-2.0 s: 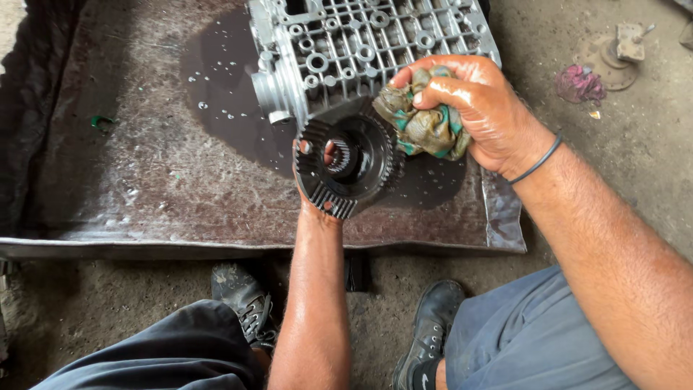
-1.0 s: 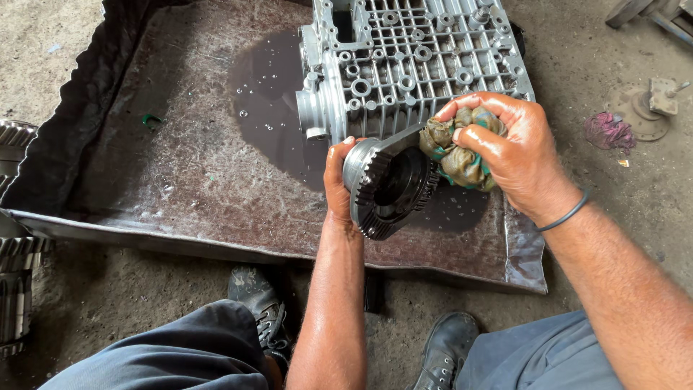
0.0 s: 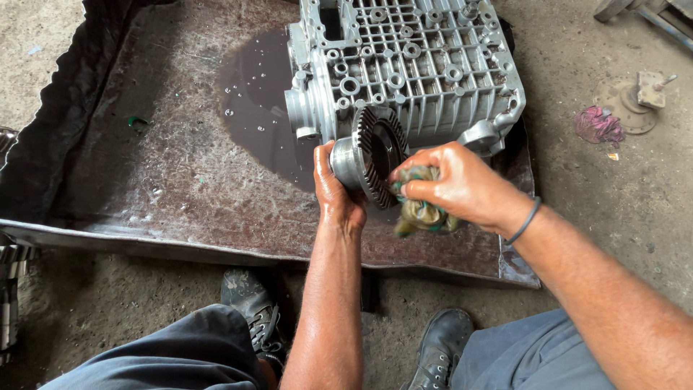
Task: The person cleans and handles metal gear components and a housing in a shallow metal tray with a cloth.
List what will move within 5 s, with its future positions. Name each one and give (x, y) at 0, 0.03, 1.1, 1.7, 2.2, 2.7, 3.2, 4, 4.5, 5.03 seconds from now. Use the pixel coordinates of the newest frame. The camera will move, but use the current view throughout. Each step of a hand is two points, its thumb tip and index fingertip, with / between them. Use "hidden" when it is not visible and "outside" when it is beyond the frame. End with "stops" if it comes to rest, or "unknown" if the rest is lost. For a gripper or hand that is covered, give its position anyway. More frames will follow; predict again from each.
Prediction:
toothed steel flange hub: (370, 158) (370, 158) (372, 180) (372, 181) (367, 172) (372, 171) (368, 177) (375, 176) (387, 192) (376, 207)
olive and green rag: (422, 204) (420, 204) (410, 174) (411, 171) (411, 169) (406, 183) (401, 183) (405, 192) (438, 151) (436, 197)
left hand: (326, 144)/(347, 143) (326, 144)/(346, 143) (351, 143)/(375, 147) (349, 141)/(374, 144) (342, 142)/(371, 145) (342, 140)/(372, 144) (348, 145)/(375, 149) (349, 143)/(371, 147) (355, 148)/(373, 156) (356, 153)/(372, 163)
right hand: (404, 191)/(394, 182) (405, 187)/(394, 178) (386, 174)/(385, 157) (388, 166)/(389, 150) (392, 167)/(395, 152) (392, 186)/(389, 170) (388, 185)/(383, 167) (397, 194)/(393, 180) (430, 143)/(422, 119) (415, 192)/(416, 173)

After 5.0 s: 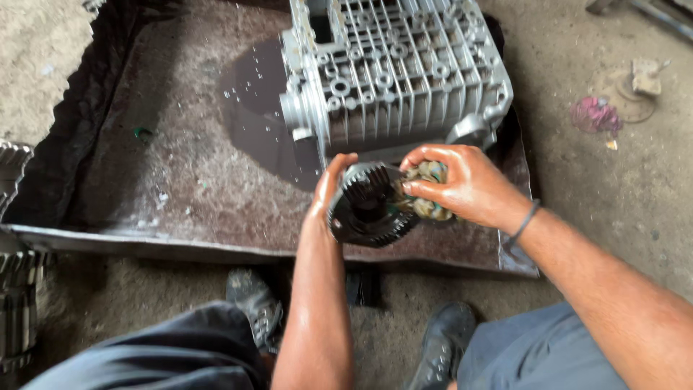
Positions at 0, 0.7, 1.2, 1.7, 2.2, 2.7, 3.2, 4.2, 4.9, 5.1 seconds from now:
toothed steel flange hub: (374, 204) (373, 242) (381, 237) (381, 235) (386, 232) (387, 229) (387, 234) (393, 243) (384, 228) (382, 227)
olive and green rag: (427, 188) (416, 245) (423, 252) (422, 254) (452, 210) (418, 196) (431, 183) (406, 193) (405, 201) (402, 195)
left hand: (351, 153)/(368, 162) (358, 180)/(366, 197) (375, 192)/(377, 203) (383, 197)/(371, 201) (388, 193)/(366, 197) (386, 183)/(370, 194) (380, 183)/(367, 191) (390, 189)/(375, 194) (369, 179)/(354, 185) (374, 183)/(354, 188)
right hand: (406, 185)/(407, 167) (405, 236)/(404, 233) (408, 243)/(410, 242) (405, 250)/(401, 242) (443, 202)/(448, 190) (419, 205)/(421, 188) (434, 167)/(425, 160) (418, 169)/(411, 173) (398, 195)/(393, 181) (401, 188)/(397, 177)

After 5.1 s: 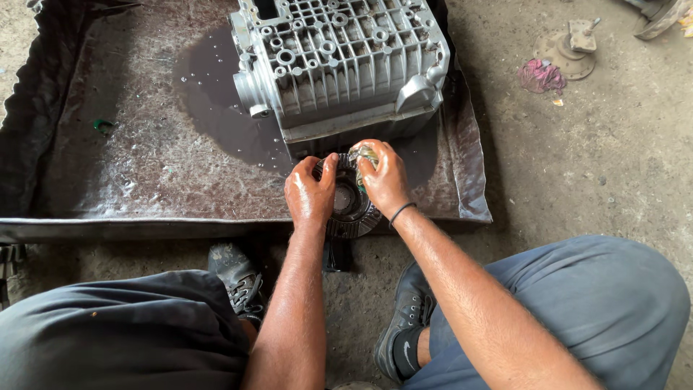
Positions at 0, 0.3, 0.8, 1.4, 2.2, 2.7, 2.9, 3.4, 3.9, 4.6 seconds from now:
olive and green rag: (365, 166) (367, 161) (399, 168) (383, 168) (386, 165) (381, 178) (381, 178) (381, 178) (381, 178) hidden
right hand: (362, 159)/(358, 149) (369, 154)/(366, 147) (400, 154)/(397, 149) (366, 165)/(368, 158) (371, 165)/(374, 161) (387, 161)/(389, 158) (389, 184)/(382, 182) (364, 182)/(369, 182) (381, 201)/(375, 189) (387, 199)/(377, 185)

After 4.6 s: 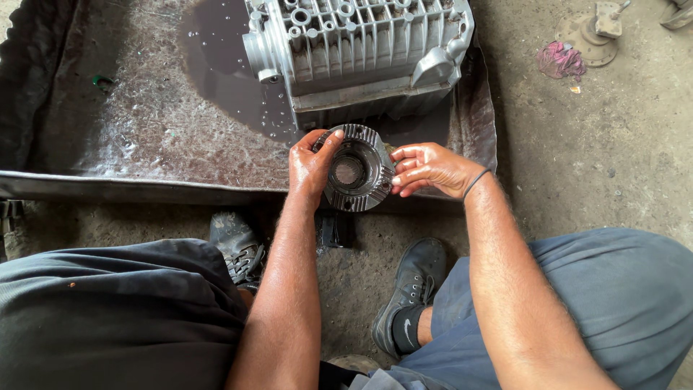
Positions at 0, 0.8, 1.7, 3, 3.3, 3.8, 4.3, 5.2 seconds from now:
left hand: (341, 134)/(337, 137) (344, 137)/(339, 142) (337, 130)/(339, 139) (341, 130)/(335, 136) (346, 129)/(340, 137) (363, 142)/(353, 145) (352, 141)/(349, 145) (344, 140)/(342, 146)
right hand: (397, 177)/(387, 162) (364, 154)/(383, 158) (347, 156)/(378, 143) (362, 150)/(381, 124) (377, 178)/(388, 149) (366, 177)/(375, 164) (367, 178)/(386, 159) (363, 167)/(351, 166)

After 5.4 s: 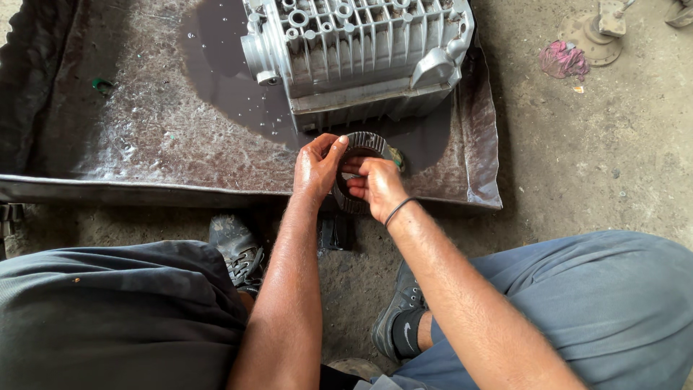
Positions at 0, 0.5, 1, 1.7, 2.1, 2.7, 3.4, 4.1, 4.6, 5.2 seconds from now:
toothed steel flange hub: (357, 171) (355, 170) (355, 171) (373, 160) (383, 151) (395, 123) (402, 116) (395, 124) (407, 113) (391, 119)
left hand: (346, 138)/(345, 144) (346, 138)/(344, 144) (344, 140)/(343, 147) (334, 106)/(351, 138) (332, 76)/(346, 102) (392, 135)/(371, 92) (412, 141)/(393, 90) (361, 99)/(362, 113) (412, 142)/(389, 86) (360, 108)/(345, 115)
right hand: (361, 170)/(348, 162) (367, 178)/(366, 181) (355, 170)/(345, 176) (341, 154)/(347, 167) (423, 118)/(403, 125) (442, 97)/(423, 94) (443, 94)/(422, 105) (439, 99)/(415, 109) (457, 91)/(436, 93) (431, 95)/(413, 109)

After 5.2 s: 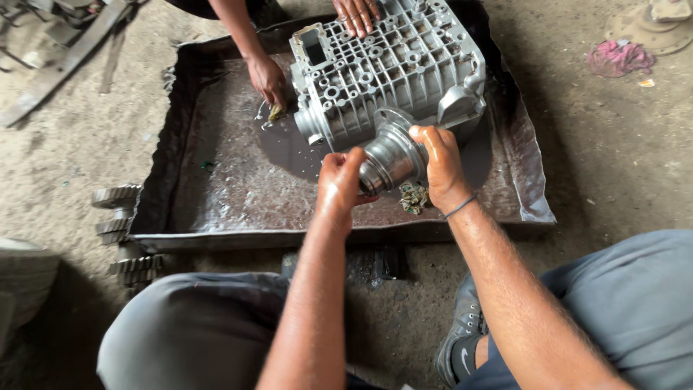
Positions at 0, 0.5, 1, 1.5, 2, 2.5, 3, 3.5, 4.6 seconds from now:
toothed steel flange hub: (392, 155) (387, 185) (379, 215) (382, 231) (385, 249) (381, 244) (352, 219) (349, 218) (350, 212)
folded dark sandpaper piece: (381, 263) (381, 263) (381, 263) (385, 275) (399, 275) (413, 276) (422, 212) (408, 198) (396, 206)
left hand: (362, 151)/(356, 157) (365, 151)/(347, 133) (378, 189)/(357, 187) (387, 202)/(370, 199) (405, 234)/(383, 225) (399, 222)/(383, 211) (337, 193)/(328, 204) stops
right hand: (422, 130)/(411, 143) (413, 143)/(402, 154) (388, 171)/(387, 179) (384, 272)/(395, 271) (373, 278)/(387, 265) (412, 261)/(429, 256) (425, 201)/(428, 209) (417, 187)/(406, 185) (380, 196)/(384, 193)

